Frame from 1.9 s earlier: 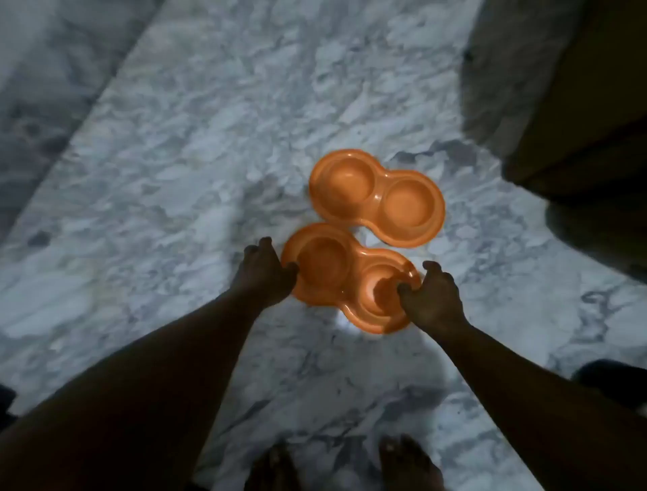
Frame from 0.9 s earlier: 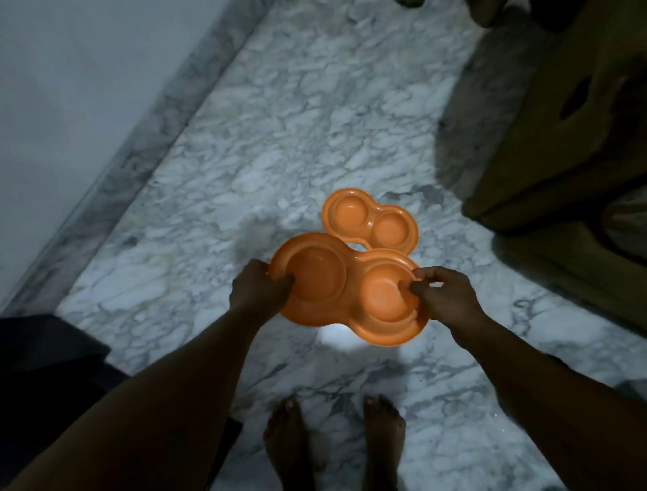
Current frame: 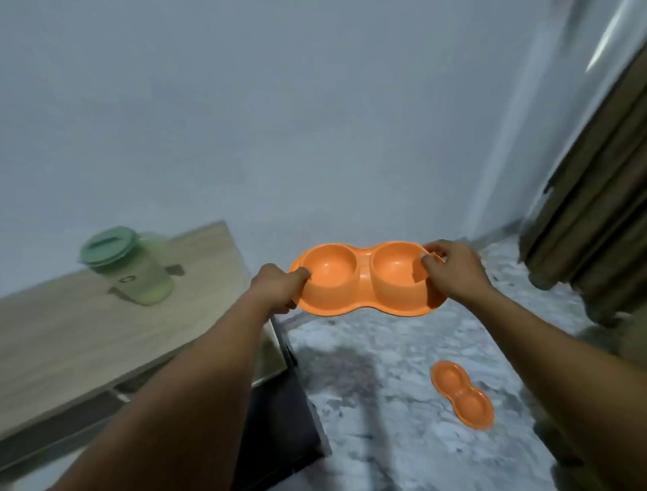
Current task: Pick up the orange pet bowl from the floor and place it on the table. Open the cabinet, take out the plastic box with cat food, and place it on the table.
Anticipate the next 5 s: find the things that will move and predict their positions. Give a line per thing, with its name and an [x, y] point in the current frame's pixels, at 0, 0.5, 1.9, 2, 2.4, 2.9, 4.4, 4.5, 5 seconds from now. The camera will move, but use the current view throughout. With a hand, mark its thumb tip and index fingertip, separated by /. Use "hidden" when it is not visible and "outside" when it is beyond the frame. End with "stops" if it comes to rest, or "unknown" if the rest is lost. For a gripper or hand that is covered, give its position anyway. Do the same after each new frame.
orange double pet bowl: [365, 278] [50, 337] [6, 357] stops
wooden cabinet door: [261, 364] [261, 364] [261, 364] [261, 364] [261, 364] [261, 364] [249, 378] [259, 374] [320, 373]
left hand: [308, 270]/[295, 288] outside outside outside outside [82, 435]/[94, 420] [156, 457]/[156, 448] [178, 475]/[181, 443] [289, 408]/[285, 347]
right hand: [424, 254]/[421, 248] [110, 283]/[129, 273] [57, 326]/[67, 316] [55, 328]/[66, 314] [47, 336]/[64, 321] [164, 385]/[166, 373] [180, 389]/[207, 369] [195, 397]/[213, 379] [320, 386]/[316, 380]

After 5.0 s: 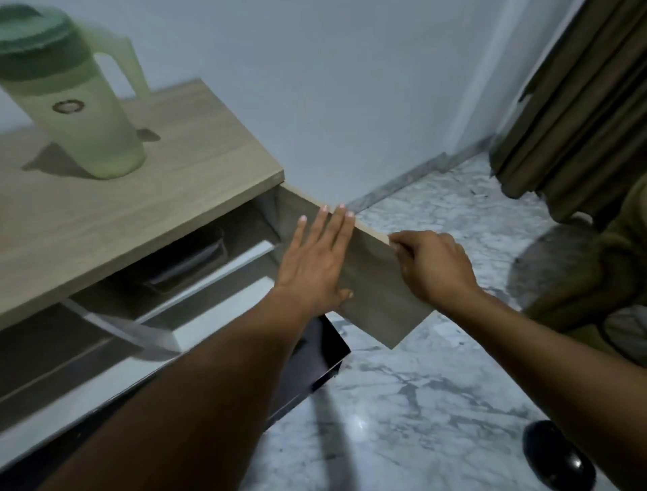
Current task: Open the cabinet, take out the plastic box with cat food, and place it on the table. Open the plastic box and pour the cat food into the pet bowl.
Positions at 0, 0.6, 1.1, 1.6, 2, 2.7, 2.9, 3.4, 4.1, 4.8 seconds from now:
wooden cabinet door: [356, 268] [352, 212] [346, 207] stops
clear plastic cat food box: [185, 265] [185, 265] [185, 265] [194, 279] [202, 292] outside hidden outside outside outside
clear box lid with blue seal: [180, 255] [180, 255] [180, 255] [188, 268] [196, 280] outside hidden outside outside outside
left hand: [356, 290]/[347, 209] [365, 223]/[353, 153] [316, 258]/[301, 225] [120, 277]/[115, 267] [153, 293]/[147, 303] unknown
right hand: [404, 250]/[392, 248] [394, 206]/[403, 148] [354, 226]/[349, 216] [212, 231]/[216, 226] [221, 257]/[229, 261] outside outside outside outside outside

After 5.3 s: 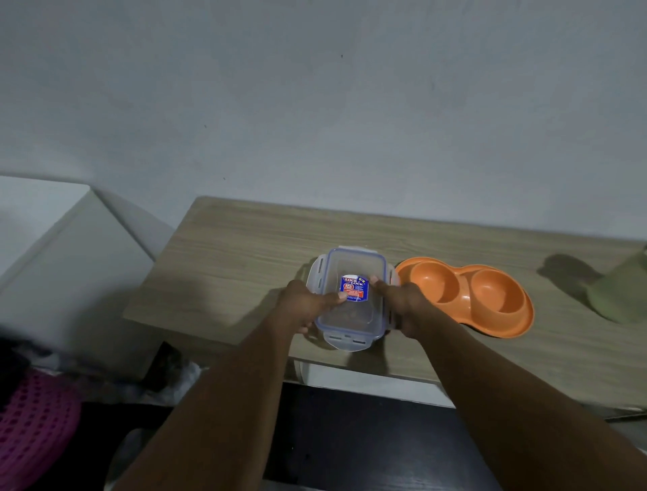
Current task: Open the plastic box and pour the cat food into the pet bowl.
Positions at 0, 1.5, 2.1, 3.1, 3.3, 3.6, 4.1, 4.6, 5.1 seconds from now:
clear plastic cat food box: [353, 304] [355, 291] [352, 297] [515, 249] [529, 264] [510, 267] [496, 264] [493, 259] [494, 259]
clear box lid with blue seal: [353, 294] [277, 295] stops
left hand: [347, 292]/[322, 295] [258, 303]/[245, 291] [328, 288]/[319, 287] [429, 293]/[416, 280] [417, 335]/[392, 286] [420, 340]/[394, 285] [423, 332]/[396, 285] [419, 333]/[394, 286] [417, 332]/[394, 286]
right hand: [369, 276]/[377, 292] [308, 297]/[307, 263] [381, 284]/[389, 276] [562, 251]/[555, 258] [580, 255]/[576, 266] [557, 251]/[554, 256] [522, 238]/[529, 237] [519, 234]/[525, 231] [514, 234]/[528, 224]

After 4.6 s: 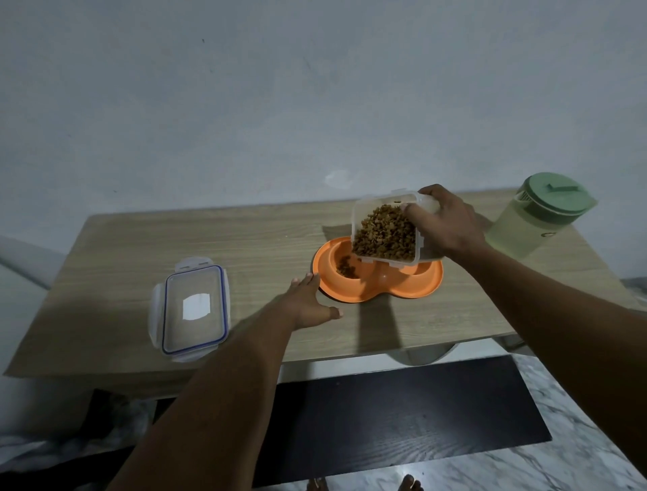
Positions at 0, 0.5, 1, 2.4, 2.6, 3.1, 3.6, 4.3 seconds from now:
clear plastic cat food box: [392, 229] [393, 228] [393, 230] [383, 230] [384, 230] [409, 229] [384, 240] [263, 285]
left hand: [343, 312]/[316, 271] [341, 312]/[316, 271] [340, 312]/[316, 271] [340, 313]/[317, 271] [340, 313]/[317, 271] [340, 313]/[316, 271] [327, 264]/[314, 264] [241, 287]/[247, 282]
right hand: [405, 202]/[413, 198] [402, 202]/[416, 191] [401, 201]/[415, 190] [388, 206]/[403, 191] [390, 205]/[405, 191] [433, 199]/[438, 203] [417, 238]/[411, 242] [284, 288]/[289, 294]

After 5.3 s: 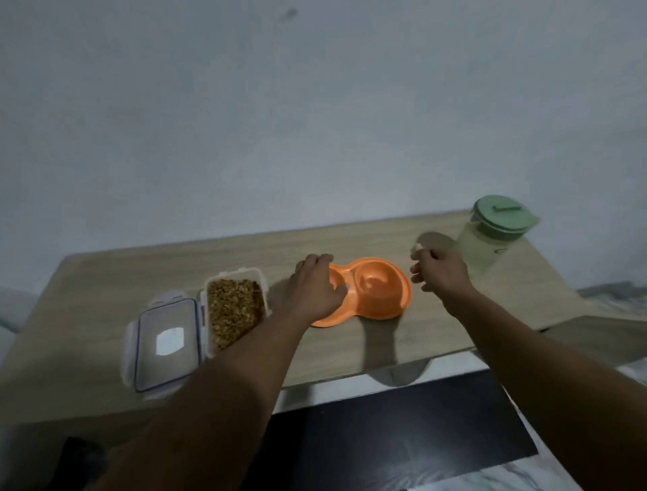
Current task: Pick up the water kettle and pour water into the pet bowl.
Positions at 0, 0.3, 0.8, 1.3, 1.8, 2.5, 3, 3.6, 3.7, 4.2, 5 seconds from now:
green lidded water pitcher: [492, 235] [492, 235] [491, 234] [479, 235] [435, 226] [422, 223] [432, 212] [442, 193] [443, 191] [435, 206] [438, 238]
left hand: [346, 283]/[330, 254] [394, 304]/[369, 255] [403, 304]/[368, 255] [401, 303]/[369, 255] [395, 302]/[367, 253] stops
right hand: [419, 248]/[411, 262] [518, 228]/[508, 245] [527, 202]/[497, 210] [503, 204]/[487, 211] [451, 195]/[439, 206] [431, 198]/[427, 208] [441, 187]/[436, 197] [454, 163]/[447, 175] [455, 161]/[450, 173] [445, 181]/[439, 191] [463, 206]/[445, 212]

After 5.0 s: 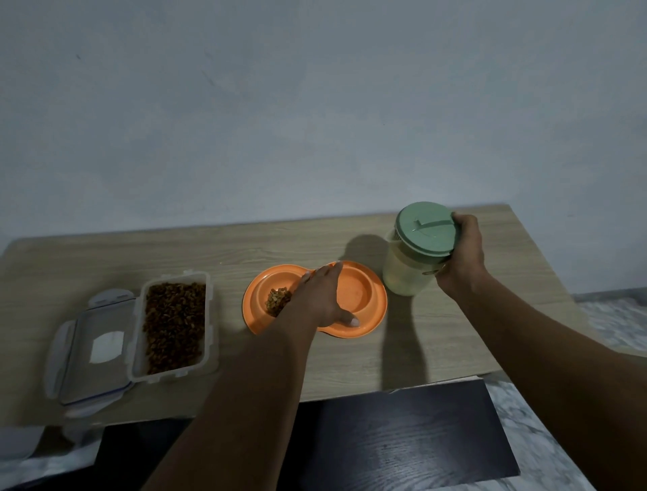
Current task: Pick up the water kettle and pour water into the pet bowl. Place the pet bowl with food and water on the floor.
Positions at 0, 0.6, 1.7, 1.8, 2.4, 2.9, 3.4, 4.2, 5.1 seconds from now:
orange double pet bowl: [314, 299] [314, 299] [318, 300] [318, 299] [321, 304] [359, 334] [553, 431] outside outside
left hand: [359, 322]/[339, 258] [343, 329]/[324, 269] [274, 309]/[246, 294] [271, 306]/[243, 295] [266, 311]/[252, 304] [297, 329]/[285, 333] [486, 414]/[456, 403] outside outside
right hand: [451, 215]/[431, 217] [499, 204]/[478, 230] [355, 295]/[381, 290] [362, 295]/[387, 293] [375, 303]/[391, 296] [428, 345]/[447, 335] outside outside outside

